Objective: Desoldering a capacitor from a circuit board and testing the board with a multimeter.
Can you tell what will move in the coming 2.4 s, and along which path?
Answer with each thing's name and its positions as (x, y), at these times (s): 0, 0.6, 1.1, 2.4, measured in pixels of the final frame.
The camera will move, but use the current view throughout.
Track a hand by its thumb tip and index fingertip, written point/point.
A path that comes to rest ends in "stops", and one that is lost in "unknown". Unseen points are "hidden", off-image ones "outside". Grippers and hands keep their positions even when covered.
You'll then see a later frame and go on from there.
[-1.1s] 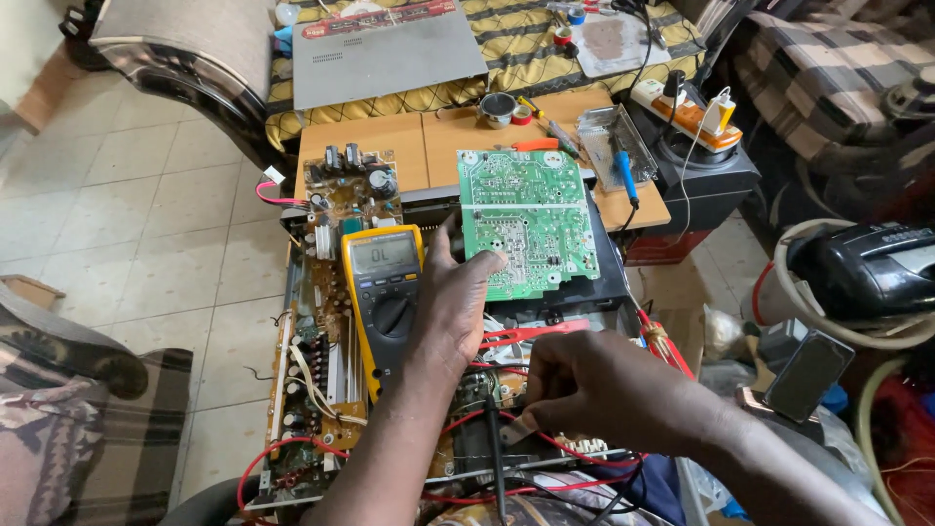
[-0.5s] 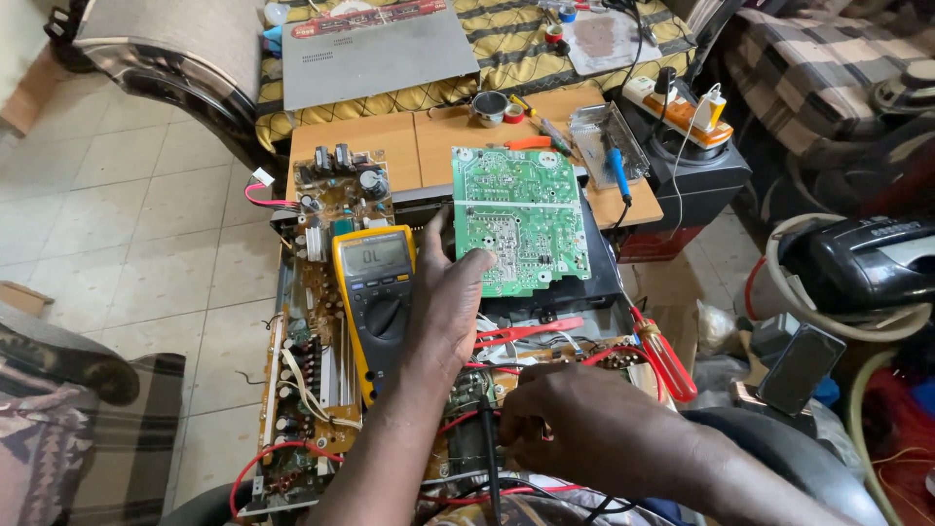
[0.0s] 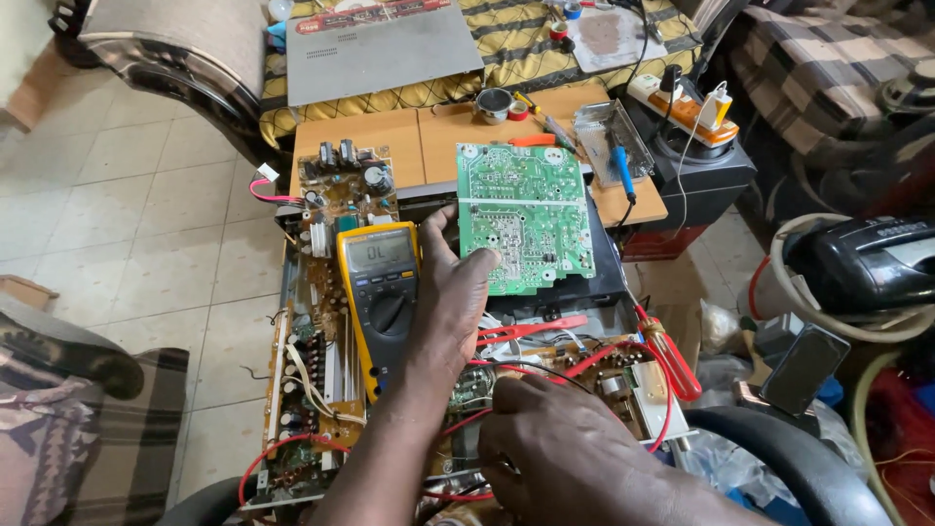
short thin piece of wire: hidden hidden (513, 326) (525, 231)
left hand: (490, 255)/(463, 211) (492, 256)/(464, 214) (489, 259)/(466, 219) (515, 232)/(505, 243)
right hand: (481, 474)/(505, 473) (479, 444)/(499, 442) (526, 311)/(532, 336) (561, 196)/(559, 174)

